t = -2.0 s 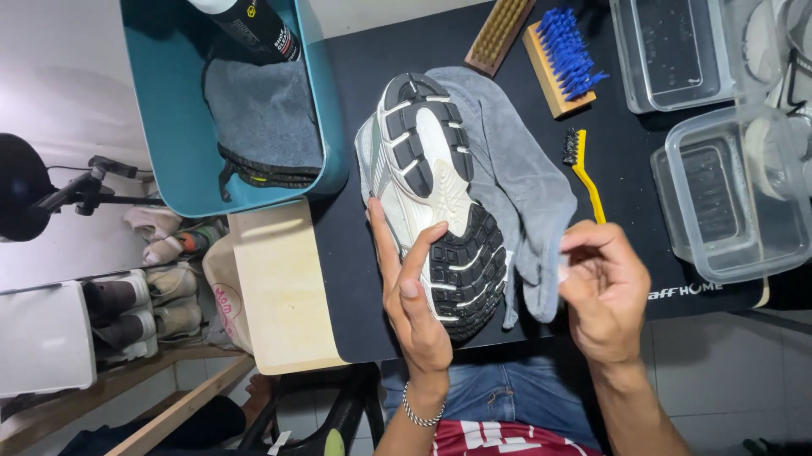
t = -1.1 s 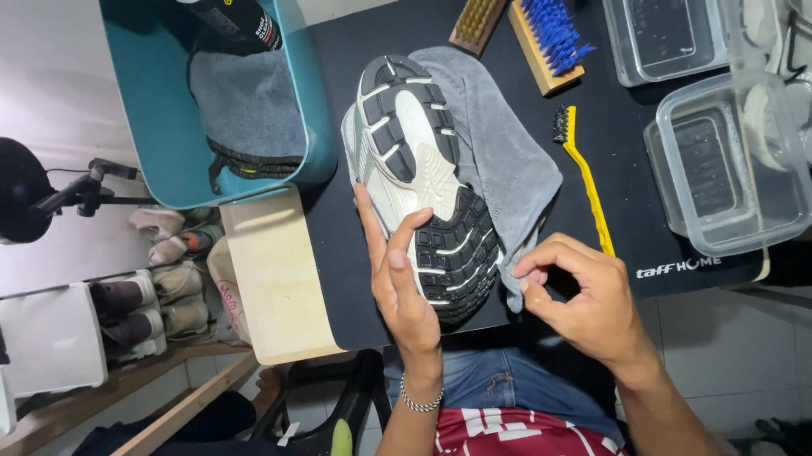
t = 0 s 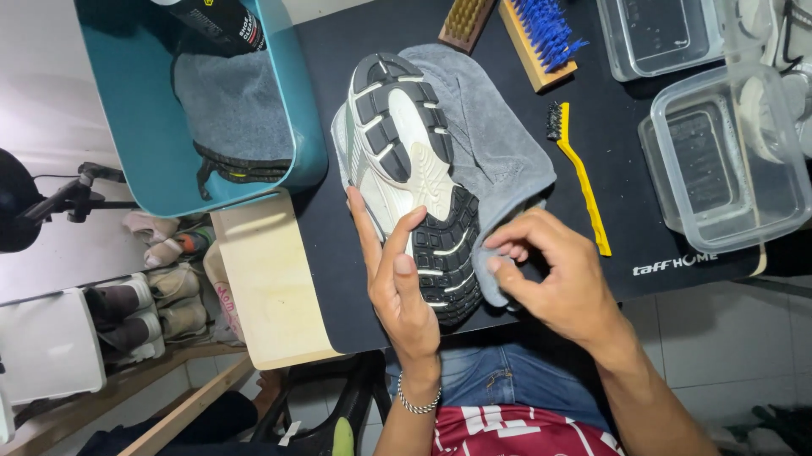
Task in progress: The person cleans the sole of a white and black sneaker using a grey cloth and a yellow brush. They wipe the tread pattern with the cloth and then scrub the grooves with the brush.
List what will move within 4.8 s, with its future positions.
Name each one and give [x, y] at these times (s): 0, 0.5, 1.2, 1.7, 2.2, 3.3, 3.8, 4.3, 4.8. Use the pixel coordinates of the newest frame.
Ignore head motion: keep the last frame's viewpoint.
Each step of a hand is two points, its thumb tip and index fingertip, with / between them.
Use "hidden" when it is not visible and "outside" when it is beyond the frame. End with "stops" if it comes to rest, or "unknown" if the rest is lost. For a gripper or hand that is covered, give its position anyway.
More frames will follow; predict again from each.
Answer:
grey cloth: [495, 158] [491, 155] [493, 156] [489, 145] [492, 152] [495, 152] [485, 143] [486, 141] [496, 144]
left hand: [404, 252]/[422, 207] [404, 251]/[423, 208] [398, 254]/[423, 211] [396, 254]/[422, 211] stops
right hand: [494, 260]/[490, 241] [484, 268]/[464, 272] [463, 308]/[472, 265] [499, 255]/[482, 253] [567, 273]/[559, 276] [480, 269]/[478, 261] [473, 269]/[458, 269] [476, 257]/[469, 253] [496, 251]/[480, 243]

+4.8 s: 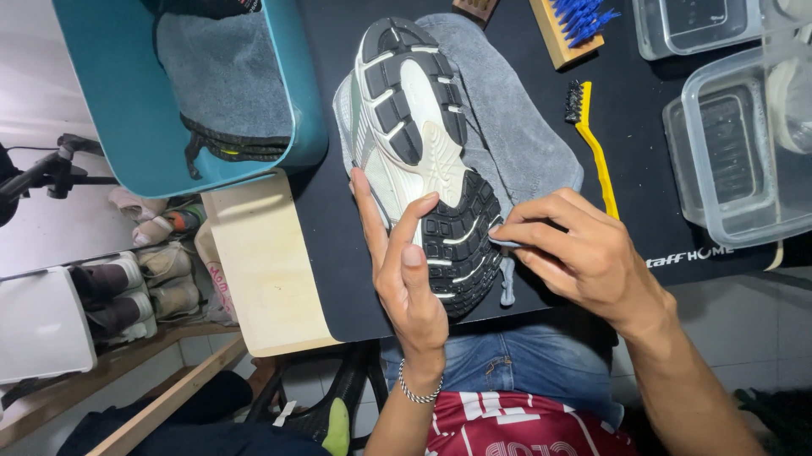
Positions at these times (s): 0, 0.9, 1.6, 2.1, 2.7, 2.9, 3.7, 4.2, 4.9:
grey cloth: [518, 127] [506, 123] [519, 129] [503, 139] [518, 124] [515, 129] [518, 137] [519, 136] [515, 149]
left hand: [407, 250]/[436, 199] [405, 246]/[436, 204] [402, 253]/[437, 202] [387, 278]/[435, 203] [396, 261]/[433, 207] [397, 259]/[433, 204] [394, 255]/[433, 204] [396, 257]/[436, 203] [384, 255]/[434, 205]
right hand: [512, 242]/[496, 233] [476, 271]/[451, 265] [515, 257]/[502, 252] [444, 292]/[434, 287] [519, 222]/[525, 212] [525, 240]/[510, 235] [507, 279]/[504, 270] [507, 278]/[505, 276] [466, 307]/[450, 302]

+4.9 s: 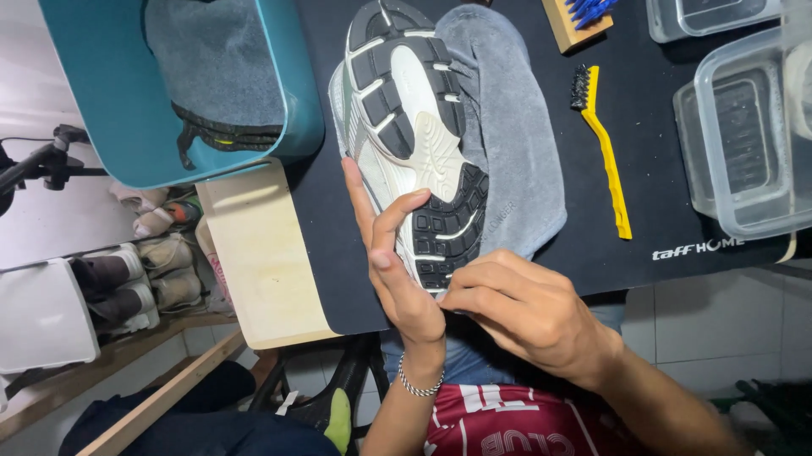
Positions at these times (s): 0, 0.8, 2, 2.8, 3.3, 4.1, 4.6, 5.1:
white and black sneaker: [424, 155] [425, 155] [415, 167] [414, 167] [412, 169] stops
grey cloth: [514, 137] [523, 133] [541, 102] [501, 63] stops
yellow brush: [608, 151] [608, 151] [608, 151] [611, 141] [654, 226] outside [797, 159] outside
left hand: [375, 251]/[429, 198] [389, 249]/[427, 197] [406, 246]/[416, 212] [374, 260]/[412, 217] [363, 266]/[412, 217] [363, 266]/[414, 214] [363, 271]/[411, 216] [387, 270]/[412, 216]
right hand: [462, 303]/[446, 298] [506, 300]/[490, 285] [598, 119]/[602, 112] [596, 162]/[616, 111] [650, 211]/[628, 192] outside [791, 170]/[779, 139] outside

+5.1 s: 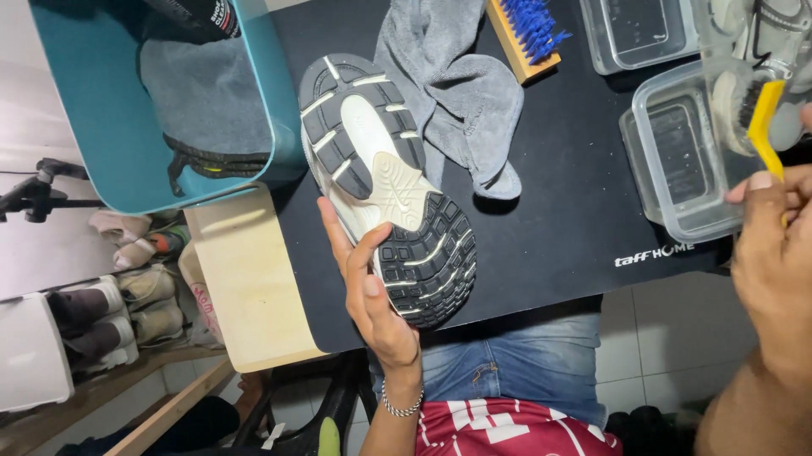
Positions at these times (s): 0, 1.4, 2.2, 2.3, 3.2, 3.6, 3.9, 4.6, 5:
yellow brush: [774, 167] [516, 240] [506, 256] [528, 240] [457, 277] [474, 282] [463, 279] [503, 273] [483, 273]
left hand: [368, 278]/[392, 229] [414, 282]/[385, 231] stops
right hand: [773, 174]/[750, 191] [479, 240]/[493, 253] [461, 256]/[471, 268] [483, 240]/[490, 250] [427, 273]/[437, 277] [446, 278]/[454, 282] [441, 274]/[470, 290] [470, 272]/[486, 278] [443, 274]/[454, 280]

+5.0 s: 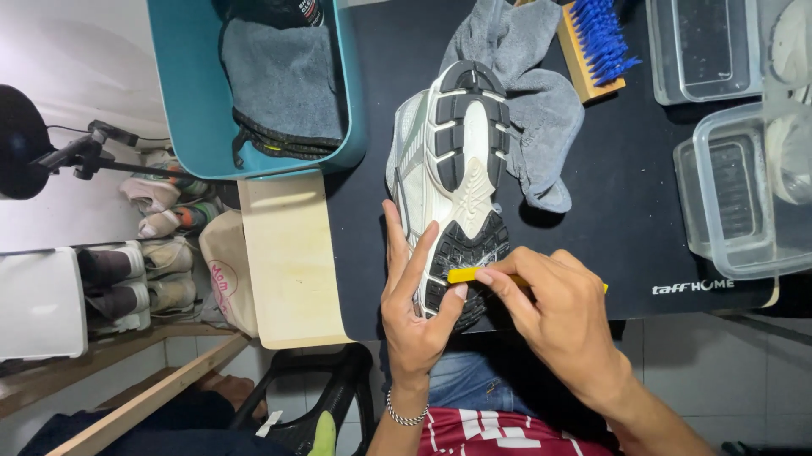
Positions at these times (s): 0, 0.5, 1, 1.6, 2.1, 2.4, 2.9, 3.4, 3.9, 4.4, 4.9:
yellow brush: [523, 280] [535, 260] [552, 248] [558, 284] [547, 279] [563, 280] [589, 245] [576, 253] [541, 277] [517, 282] [505, 276]
right hand: [486, 275]/[493, 283] [491, 264]/[501, 274] [506, 250]/[511, 263] [520, 274]/[542, 290] [502, 273]/[528, 284] [511, 272]/[554, 282] [537, 246]/[555, 256] [525, 254]/[537, 265] [506, 275]/[517, 282] [483, 278]/[499, 286] [471, 271]/[486, 279]

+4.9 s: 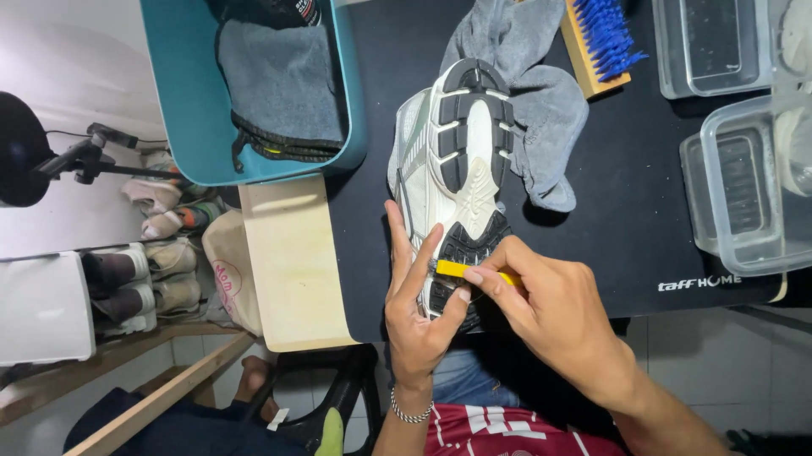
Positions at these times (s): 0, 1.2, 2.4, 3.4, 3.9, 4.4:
white and black sneaker: [457, 194] [459, 200] [464, 195] [472, 213] [477, 221] [470, 227]
yellow brush: [510, 280] [597, 257] [555, 252] [595, 261] [594, 262] [579, 264]
left hand: [464, 281]/[438, 226] [465, 287]/[442, 232] [466, 283]/[437, 228] [483, 297]/[449, 235] [487, 303]/[457, 237] [481, 306]/[454, 242]
right hand: [476, 275]/[491, 282] [550, 250]/[568, 261] [501, 262]/[519, 273] [559, 248]/[560, 252] [552, 251]/[556, 256] [556, 251]/[549, 263]

